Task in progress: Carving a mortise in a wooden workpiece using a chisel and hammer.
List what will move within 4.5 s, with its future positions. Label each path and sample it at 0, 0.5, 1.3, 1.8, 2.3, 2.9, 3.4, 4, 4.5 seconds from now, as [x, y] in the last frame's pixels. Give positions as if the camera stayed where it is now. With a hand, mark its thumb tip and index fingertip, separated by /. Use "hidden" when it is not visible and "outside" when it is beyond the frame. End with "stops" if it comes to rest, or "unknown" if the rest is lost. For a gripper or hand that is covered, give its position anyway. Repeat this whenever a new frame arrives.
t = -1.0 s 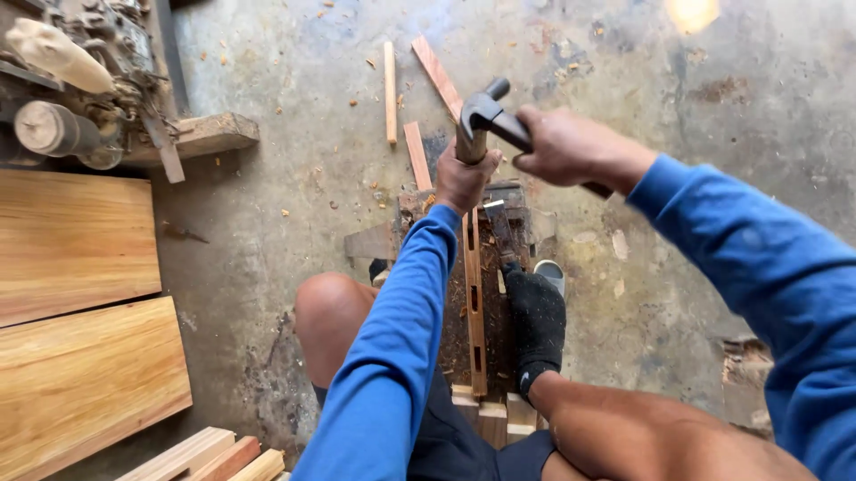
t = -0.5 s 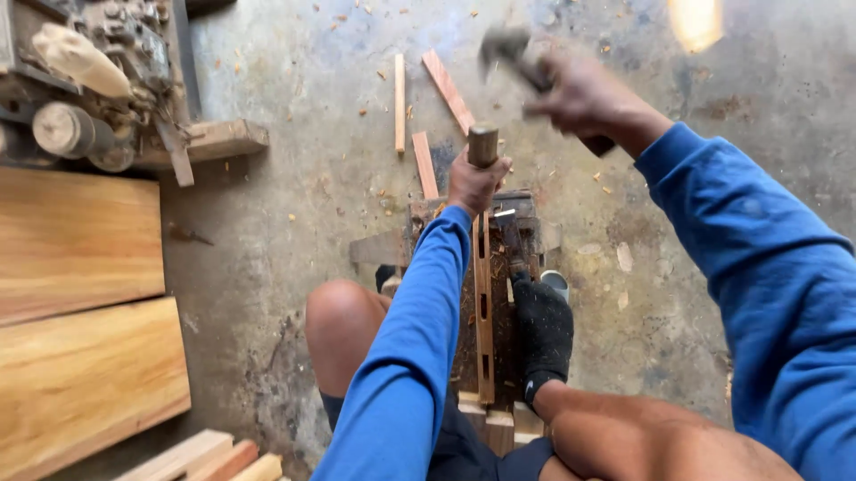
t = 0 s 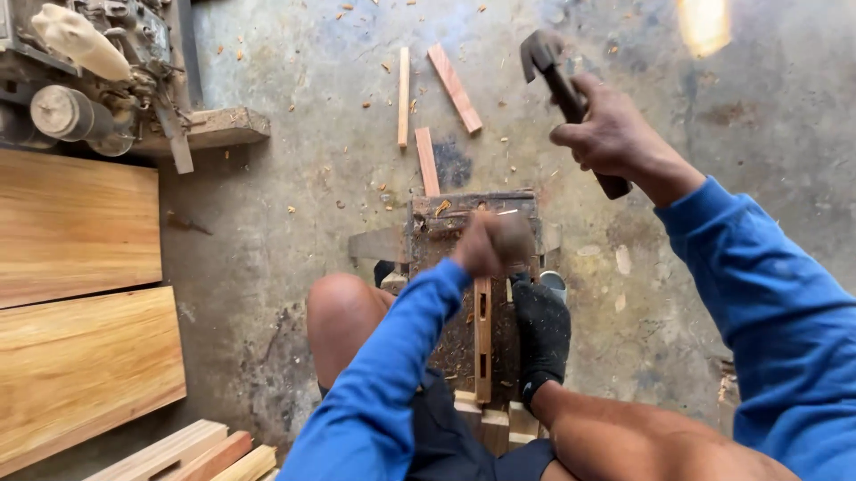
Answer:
claw hammer with dark handle: [570, 104] [546, 69] [531, 123] [534, 139] [569, 205] [574, 221] [527, 260] [526, 266] [546, 244]
wooden-handled chisel: [503, 243] [491, 151] [495, 155] [489, 179] [467, 237] [484, 238] [473, 271] hidden hidden
left hand: [506, 231]/[496, 246] [517, 154]/[507, 152] [519, 163]/[510, 166] [514, 184]/[505, 180] [503, 231]/[489, 225] [515, 234]/[504, 235] [506, 251]/[509, 249] [507, 248]/[499, 234] [516, 239]/[503, 209]
right hand: [549, 140]/[551, 113] [539, 62]/[549, 9] [545, 109]/[529, 86] [540, 166]/[522, 120] [542, 230]/[554, 174] [550, 254]/[574, 188] [526, 289]/[534, 234] [530, 292]/[552, 266] [546, 274]/[562, 242]

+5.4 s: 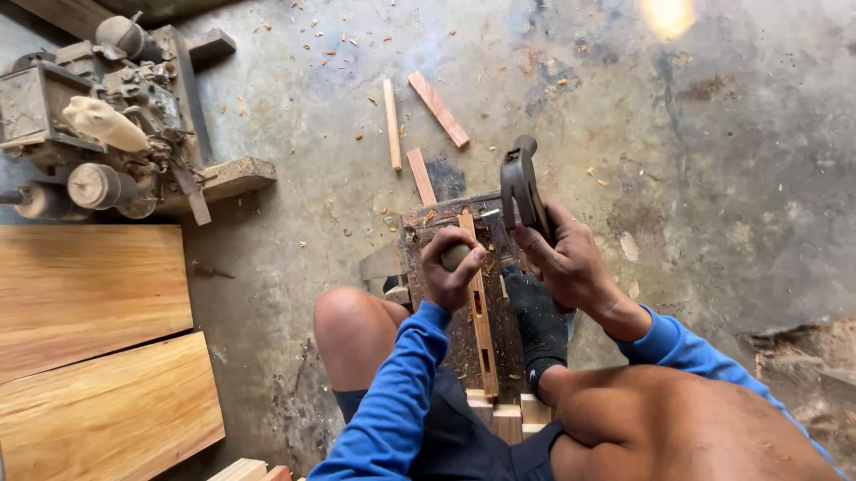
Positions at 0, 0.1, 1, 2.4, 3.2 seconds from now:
wooden-handled chisel: [457, 258] [459, 227] [462, 250] [460, 205] [460, 174]
left hand: [479, 248]/[473, 244] [478, 215]/[476, 219] [480, 233]/[483, 240] [458, 163]/[463, 181] [461, 110]/[461, 130]

